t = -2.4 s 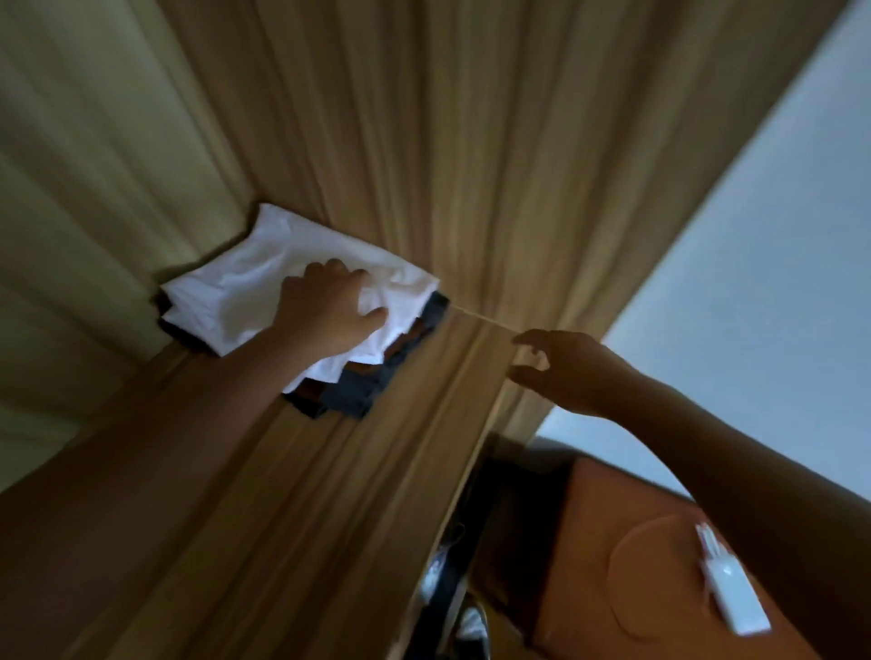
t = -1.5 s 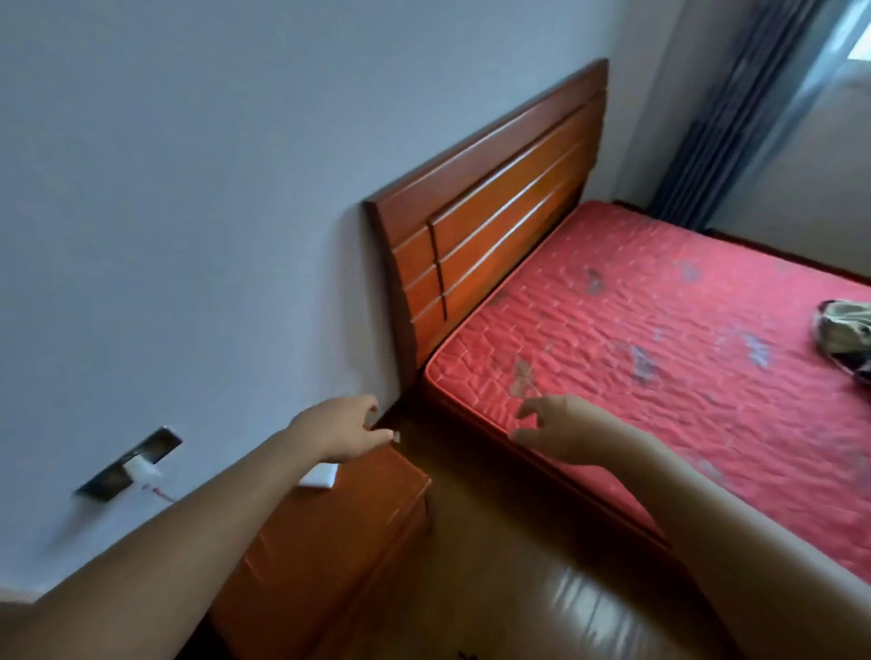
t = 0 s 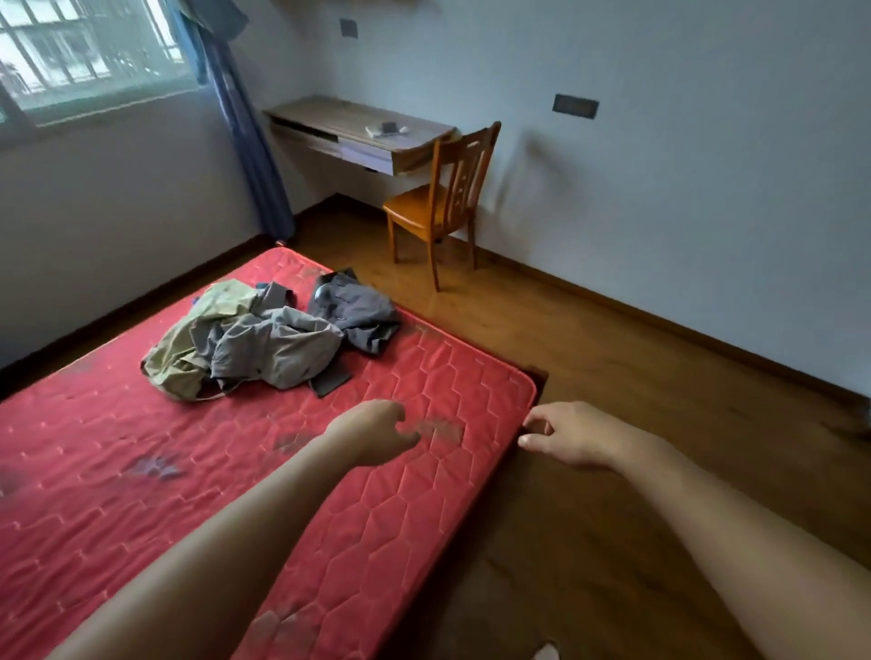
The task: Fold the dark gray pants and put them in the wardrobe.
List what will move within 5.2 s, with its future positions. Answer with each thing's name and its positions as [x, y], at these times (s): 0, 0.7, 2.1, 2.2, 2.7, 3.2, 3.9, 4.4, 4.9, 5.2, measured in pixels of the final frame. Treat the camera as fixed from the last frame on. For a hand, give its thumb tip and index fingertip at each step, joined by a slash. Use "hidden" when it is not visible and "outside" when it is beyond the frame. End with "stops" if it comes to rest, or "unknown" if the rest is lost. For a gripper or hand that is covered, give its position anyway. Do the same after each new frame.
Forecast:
dark gray pants: [357, 310] [357, 310] [357, 310] [357, 310] [357, 310] [357, 310] [360, 306] [364, 308] [340, 256] [345, 214]
left hand: [420, 433]/[400, 418] [571, 256]/[546, 257] [528, 171]/[523, 181] [522, 175]/[514, 188] [451, 204]/[444, 219] [391, 222]/[377, 234] [322, 298]/[314, 299] [337, 301]/[334, 304] [323, 240]/[318, 238] [331, 200]/[323, 194]
right hand: [517, 439]/[523, 422] [648, 236]/[643, 236] [543, 148]/[531, 152] [531, 152]/[520, 158] [448, 173]/[442, 178] [391, 200]/[389, 204] [348, 265]/[340, 271] [337, 273]/[342, 272] [313, 231]/[317, 231] [299, 171]/[299, 178]

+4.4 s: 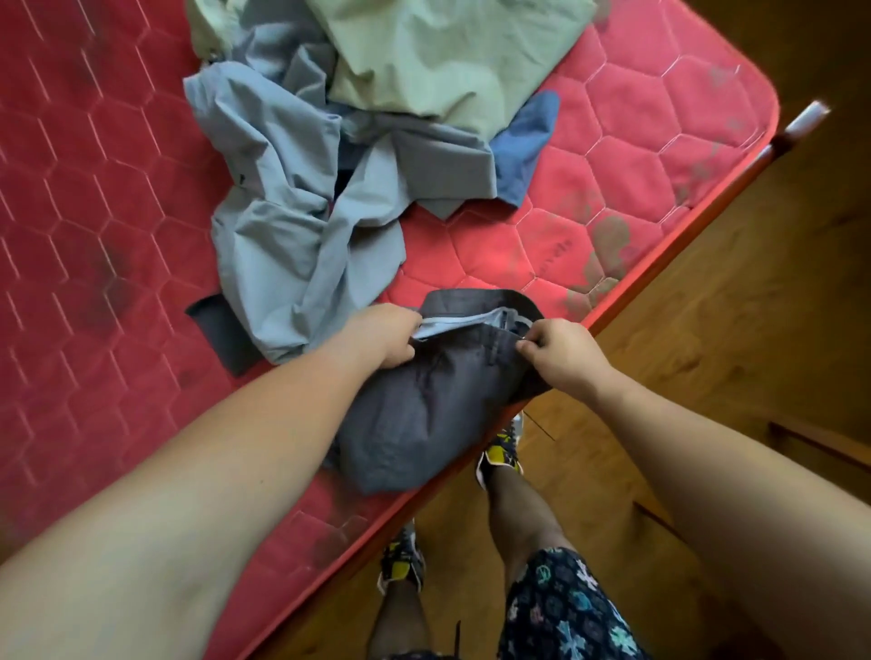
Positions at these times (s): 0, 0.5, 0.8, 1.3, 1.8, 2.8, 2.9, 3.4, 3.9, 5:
dark gray pants: [433, 395] [334, 442] outside hidden hidden hidden hidden hidden hidden hidden
left hand: [406, 343]/[408, 333] [99, 484]/[142, 447] unknown
right hand: [519, 343]/[529, 355] [395, 363]/[411, 375] unknown

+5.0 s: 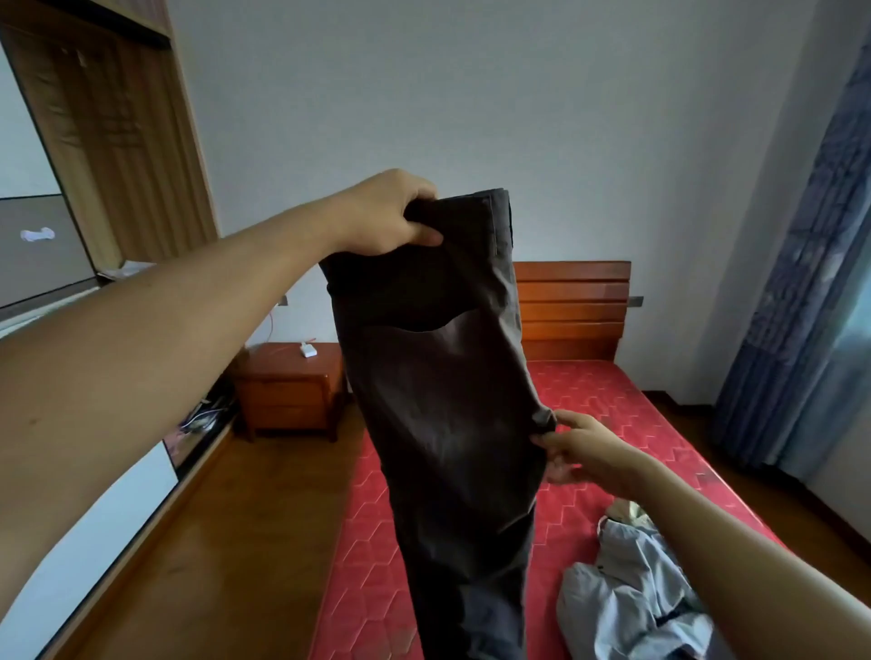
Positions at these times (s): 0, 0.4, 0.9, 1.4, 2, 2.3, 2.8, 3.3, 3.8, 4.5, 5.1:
dark gray pants: [449, 435] [413, 443] [452, 435] [498, 439] [483, 450] [506, 457] [535, 441] [458, 507] [432, 607] [433, 645] [431, 650]
left hand: [438, 238]/[428, 231] [389, 247]/[376, 238] [390, 259]/[382, 251] [508, 257]/[498, 247] [492, 256]/[486, 247] [413, 310]/[414, 297] [411, 176]/[440, 193] [405, 343]/[404, 339] [393, 508]/[388, 505] outside outside
right hand: [534, 440]/[528, 433] [498, 416]/[474, 444] [537, 401]/[536, 408] [562, 351]/[561, 355] [557, 314]/[541, 296] [549, 285]/[541, 276] [648, 229]/[609, 240] [518, 374]/[509, 354] [475, 524]/[470, 509] outside outside

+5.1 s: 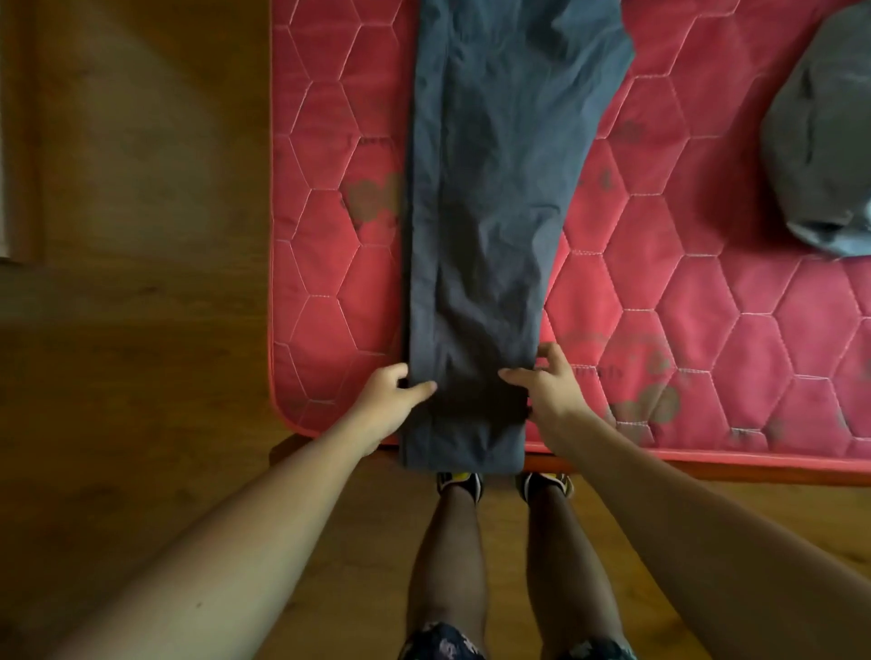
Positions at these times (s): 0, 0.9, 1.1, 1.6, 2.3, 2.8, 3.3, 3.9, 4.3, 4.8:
dark gray pants: [490, 191] [494, 216] [495, 219] [510, 180] [501, 166] [513, 251] [514, 199] [517, 229] stops
left hand: [436, 385]/[429, 374] [422, 417]/[413, 399] [422, 448]/[413, 416] [404, 341]/[429, 309] [454, 288]/[429, 294] [468, 329]/[454, 325] [454, 98]/[446, 98] [453, 349]/[452, 348] [482, 314]/[474, 265] [495, 182]/[486, 128]
right hand: [497, 376]/[518, 356] [516, 417]/[510, 404] [511, 462]/[507, 430] [561, 345]/[545, 311] [532, 320]/[530, 321] [541, 337]/[538, 337] [560, 78]/[568, 94] [546, 367]/[545, 368] [515, 315]/[522, 263] [517, 187]/[535, 130]

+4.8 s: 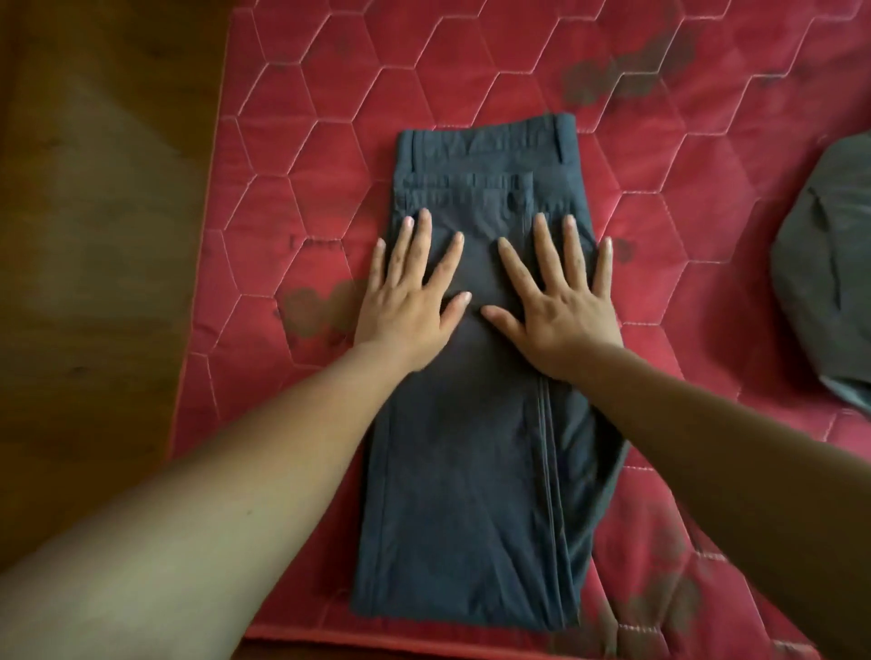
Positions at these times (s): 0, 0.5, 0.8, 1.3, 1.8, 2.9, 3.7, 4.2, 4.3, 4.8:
dark gray pants: [483, 381] [483, 381] [483, 381] [496, 355] [501, 360] [492, 377] [487, 342] stops
left hand: [461, 296]/[452, 236] [469, 209]/[462, 157] [485, 321]/[477, 255] [487, 444]/[489, 381] [489, 445]/[489, 381] [427, 263]/[403, 220] [408, 132]/[396, 96] [463, 414]/[455, 357] [459, 419]/[451, 362] [420, 494]/[409, 443]
right hand: [487, 305]/[508, 241] [485, 220]/[509, 161] [517, 306]/[551, 243] [609, 424]/[618, 439] [603, 400]/[620, 401] [510, 243]/[544, 217] [510, 134]/[529, 116] [479, 426]/[498, 361] [480, 432]/[501, 365] [521, 527]/[532, 471]

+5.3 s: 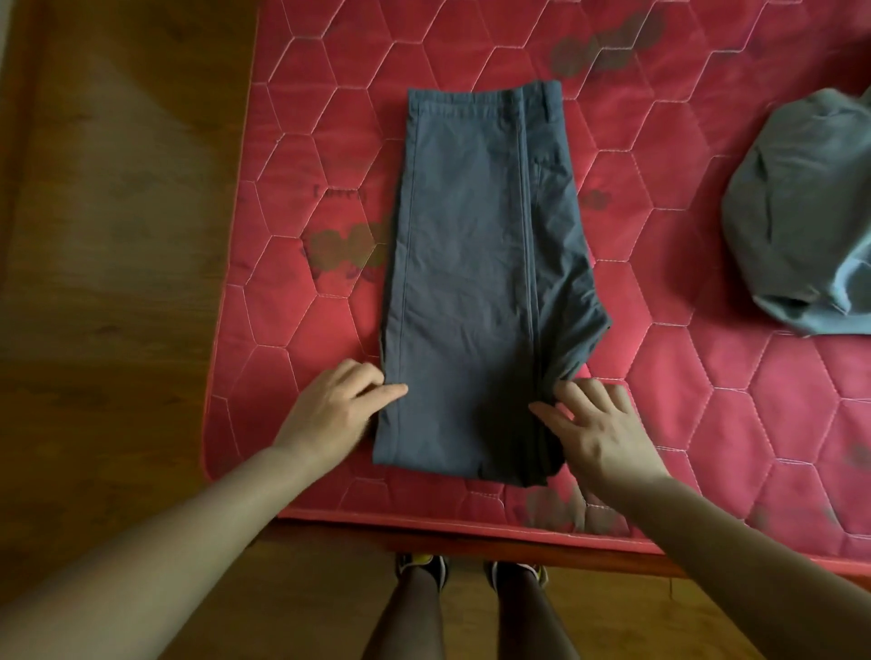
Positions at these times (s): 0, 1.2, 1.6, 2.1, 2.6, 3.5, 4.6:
dark gray pants: [479, 286] [501, 355] [517, 313] [529, 315] [529, 315] [538, 76] [500, 265]
left hand: [353, 404]/[396, 382] [423, 393]/[425, 373] [434, 307]/[424, 280] [462, 394]/[459, 340] [479, 298]/[477, 248] [422, 163]/[450, 115] [482, 214]/[480, 172]
right hand: [570, 426]/[540, 403] [555, 407]/[548, 407] [582, 295]/[590, 297] [524, 418]/[540, 361] [510, 308]/[529, 258] [613, 155]/[609, 125] [518, 216]/[535, 173]

